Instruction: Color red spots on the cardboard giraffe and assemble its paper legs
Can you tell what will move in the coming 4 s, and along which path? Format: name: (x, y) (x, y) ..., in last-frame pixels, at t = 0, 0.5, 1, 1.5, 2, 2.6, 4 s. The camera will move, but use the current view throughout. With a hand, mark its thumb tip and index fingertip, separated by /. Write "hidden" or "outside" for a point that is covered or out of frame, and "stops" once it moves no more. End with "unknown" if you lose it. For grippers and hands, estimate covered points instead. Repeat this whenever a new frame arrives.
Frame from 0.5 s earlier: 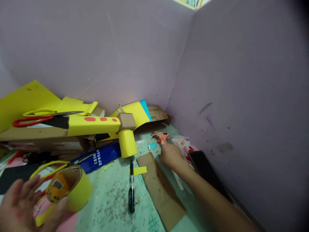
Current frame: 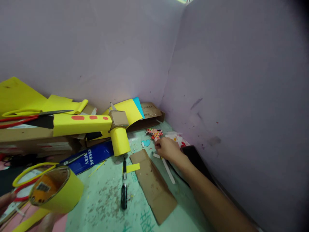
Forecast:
white marker with yellow band: (168, 171) (165, 162) (163, 161) (164, 158) (166, 157) (167, 154) (151, 174)
right hand: (156, 149)/(157, 144) (171, 171)/(168, 173) (165, 170)/(162, 170) (166, 166)/(162, 167) (168, 163)/(162, 161) (167, 155)/(168, 162) (149, 179)/(148, 175)

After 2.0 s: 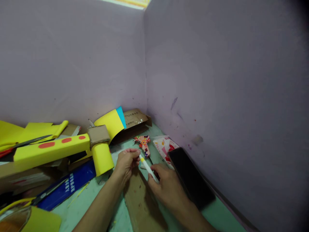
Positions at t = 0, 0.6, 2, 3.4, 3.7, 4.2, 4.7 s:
white marker with yellow band: (149, 169) (146, 166) (123, 198) (155, 157) (149, 163) (141, 171) (139, 177)
small white marker cap: (143, 167) (143, 167) (143, 167) hidden (126, 154) (124, 165) (126, 171)
left hand: (138, 147)/(138, 148) (142, 150)/(138, 155) (108, 184)/(112, 181) (151, 161)/(149, 163) (128, 152)/(126, 156) (128, 167)/(126, 165) (124, 170)/(130, 169)
right hand: (151, 175)/(147, 173) (148, 168)/(150, 175) (128, 200)/(128, 195) (157, 159)/(154, 155) (153, 168)/(147, 161) (150, 175)/(142, 171) (148, 181)/(139, 176)

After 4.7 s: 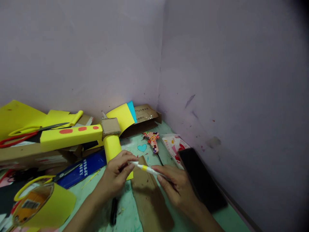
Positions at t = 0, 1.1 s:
white marker with yellow band: (151, 171) (154, 160)
small white marker cap: (136, 164) (148, 151)
left hand: (134, 162)/(140, 162) (122, 163)/(121, 154)
right hand: (158, 176)/(149, 171) (157, 167)/(153, 158)

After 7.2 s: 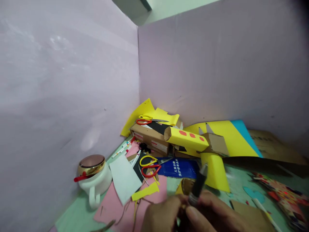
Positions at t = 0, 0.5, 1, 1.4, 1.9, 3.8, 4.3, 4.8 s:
yellow paper-covered cardboard tube: (185, 188) (185, 188) (185, 188) (186, 193) (182, 190) hidden hidden (183, 194)

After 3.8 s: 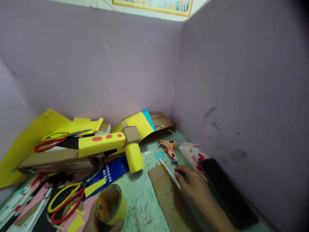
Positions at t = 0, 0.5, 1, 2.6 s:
yellow paper-covered cardboard tube: hidden hidden (107, 207) (111, 202)
right hand: (177, 172)/(174, 171) (177, 176)/(177, 182) (193, 164)/(191, 165) (164, 148)/(165, 147)

